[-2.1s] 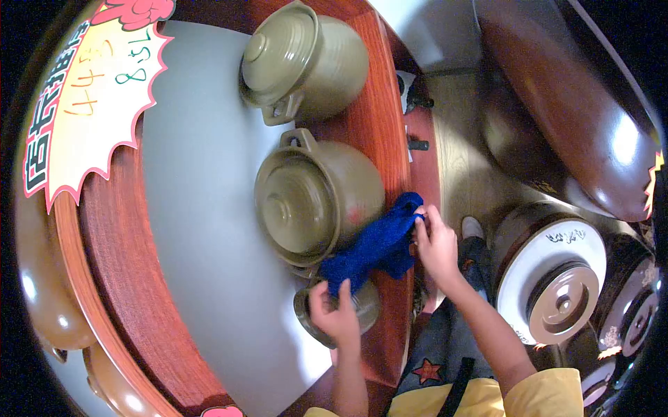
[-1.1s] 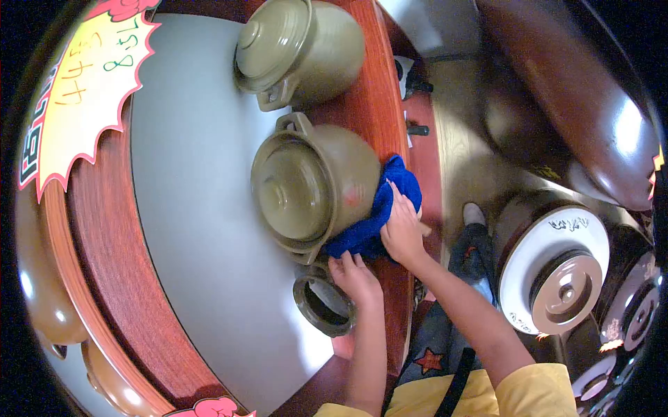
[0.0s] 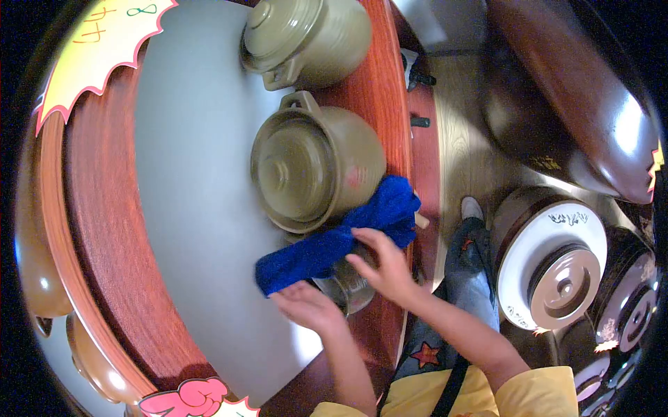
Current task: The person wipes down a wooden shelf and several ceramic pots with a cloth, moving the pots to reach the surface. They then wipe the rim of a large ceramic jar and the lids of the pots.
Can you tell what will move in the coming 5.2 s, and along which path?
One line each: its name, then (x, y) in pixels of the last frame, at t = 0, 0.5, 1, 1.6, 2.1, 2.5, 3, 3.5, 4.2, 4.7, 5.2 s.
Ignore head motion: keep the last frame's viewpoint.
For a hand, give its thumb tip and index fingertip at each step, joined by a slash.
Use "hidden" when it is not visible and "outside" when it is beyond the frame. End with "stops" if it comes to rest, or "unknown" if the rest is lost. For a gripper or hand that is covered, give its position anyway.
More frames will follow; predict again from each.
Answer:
blue cloth: (339, 238) (344, 229) (355, 234) (359, 233) (350, 233) (357, 229) (360, 226) (360, 238) (360, 164) (354, 134) (341, 126)
left hand: (271, 287)/(279, 274) (283, 223)/(271, 215) (310, 244)/(296, 236) (308, 247)/(296, 243) (272, 231)/(283, 221) (287, 231)/(293, 223) (286, 231)/(295, 220) (322, 254)/(316, 239) (345, 201)/(324, 193) (362, 170)/(336, 168) (339, 153)/(314, 154)
right hand: (352, 258)/(359, 230) (325, 271)/(328, 229) (346, 266)/(347, 240) (352, 262)/(353, 241) (335, 274)/(329, 255) (355, 268)/(353, 235) (364, 262)/(360, 230) (379, 239)/(391, 219) (350, 131)/(345, 114) (313, 102)/(308, 92) (286, 106)/(284, 97)

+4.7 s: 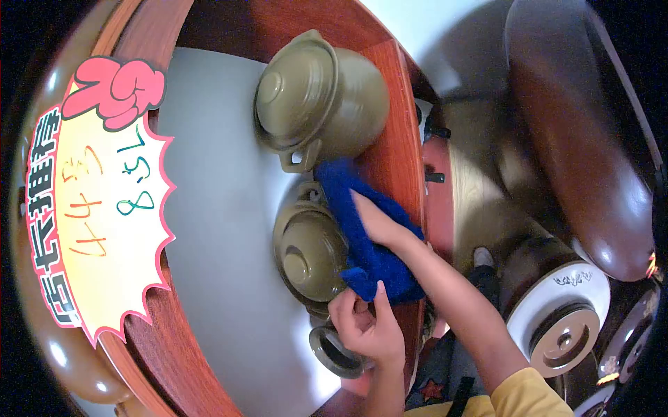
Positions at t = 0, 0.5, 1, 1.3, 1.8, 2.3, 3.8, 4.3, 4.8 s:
blue cloth: (372, 242) (359, 222) (374, 223) (372, 227) (370, 228) (412, 230) (426, 278) (445, 309) (419, 355)
left hand: (378, 285)/(355, 285) (357, 261)/(334, 259) (380, 267)/(357, 262) (384, 279)/(361, 278) (377, 277)/(357, 273) (423, 288)/(405, 281) (430, 329)/(426, 328) (430, 355)/(417, 349) (388, 390)/(368, 375)
right hand: (332, 200)/(326, 184) (305, 192)/(302, 179) (343, 197)/(342, 187) (343, 199)/(337, 193) (313, 212)/(317, 203) (390, 223)/(385, 206) (396, 255)/(386, 251) (427, 266)/(417, 264) (423, 365)/(414, 366)

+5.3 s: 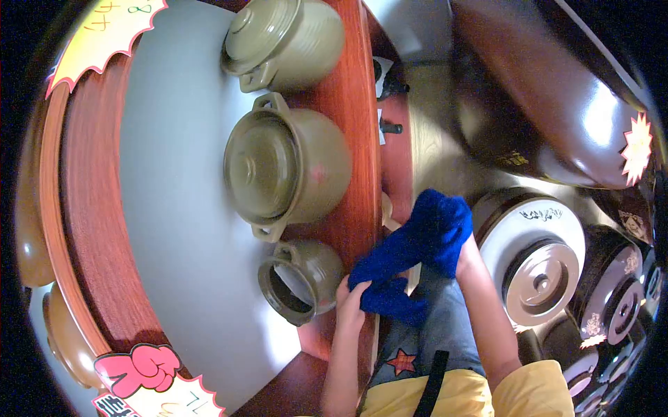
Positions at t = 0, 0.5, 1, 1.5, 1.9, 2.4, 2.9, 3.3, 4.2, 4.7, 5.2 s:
blue cloth: (412, 250) (333, 218) (352, 255) (348, 229) (357, 257) (369, 221) (368, 248) (368, 280) (393, 311) (387, 293) (408, 323)
left hand: (365, 279)/(360, 269) (311, 256)/(316, 247) (338, 282)/(338, 273) (334, 261)/(321, 251) (354, 280)/(341, 271) (365, 261)/(357, 256) (362, 288)/(366, 280) (342, 313)/(354, 301) (366, 324)/(374, 320) (358, 302)/(361, 297) (375, 329)/(379, 323)
right hand: (436, 203)/(428, 209) (305, 198)/(308, 162) (331, 247)/(326, 221) (351, 177)/(340, 178) (353, 217)/(338, 228) (355, 195)/(354, 179) (334, 242)/(328, 231) (333, 252)/(328, 240) (387, 274)/(392, 264) (417, 283)/(417, 272) (444, 308)/(446, 283)

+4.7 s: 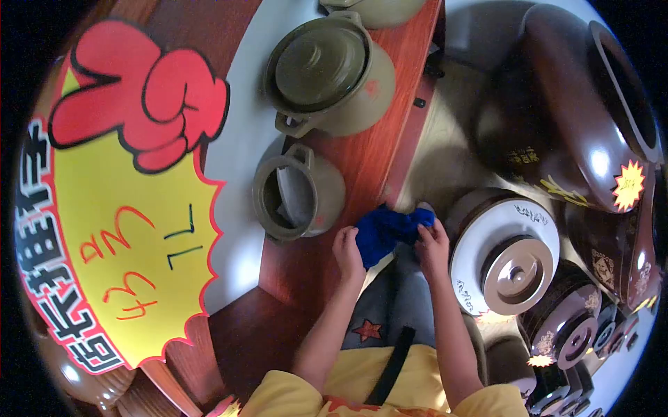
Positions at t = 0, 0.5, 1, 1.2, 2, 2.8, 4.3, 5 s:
blue cloth: (386, 229) (398, 266) (378, 275) (339, 263) (325, 261) (306, 279) (290, 291) (326, 306)
left hand: (354, 230)/(356, 227) (365, 263)/(368, 259) (347, 293)/(337, 275) (292, 273)/(279, 264) (314, 266)/(290, 262) (310, 267)/(286, 259) (269, 280)/(254, 281) (315, 315)/(308, 313)
right hand: (419, 226)/(421, 216) (436, 261)/(442, 237) (403, 267)/(435, 238) (369, 271)/(393, 237) (340, 274)/(336, 256) (327, 299)/(321, 285) (344, 312)/(337, 303) (335, 316)/(345, 300)

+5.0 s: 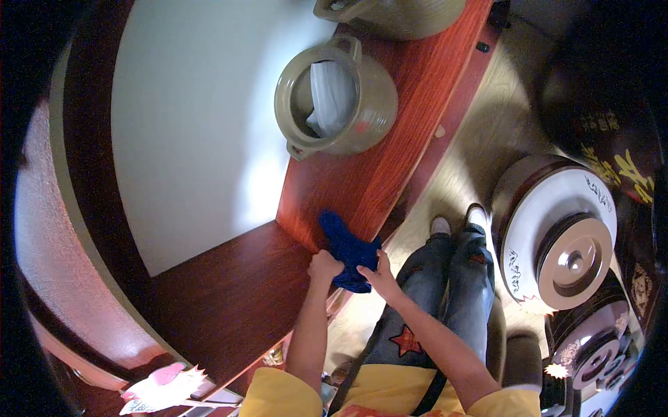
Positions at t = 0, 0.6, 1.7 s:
blue cloth: (350, 253) (317, 207) (316, 193)
left hand: (335, 263)/(327, 259) (282, 249)/(300, 236) (302, 232)/(294, 230)
right hand: (359, 268)/(374, 249) (339, 219)/(335, 191) (361, 262)/(360, 246)

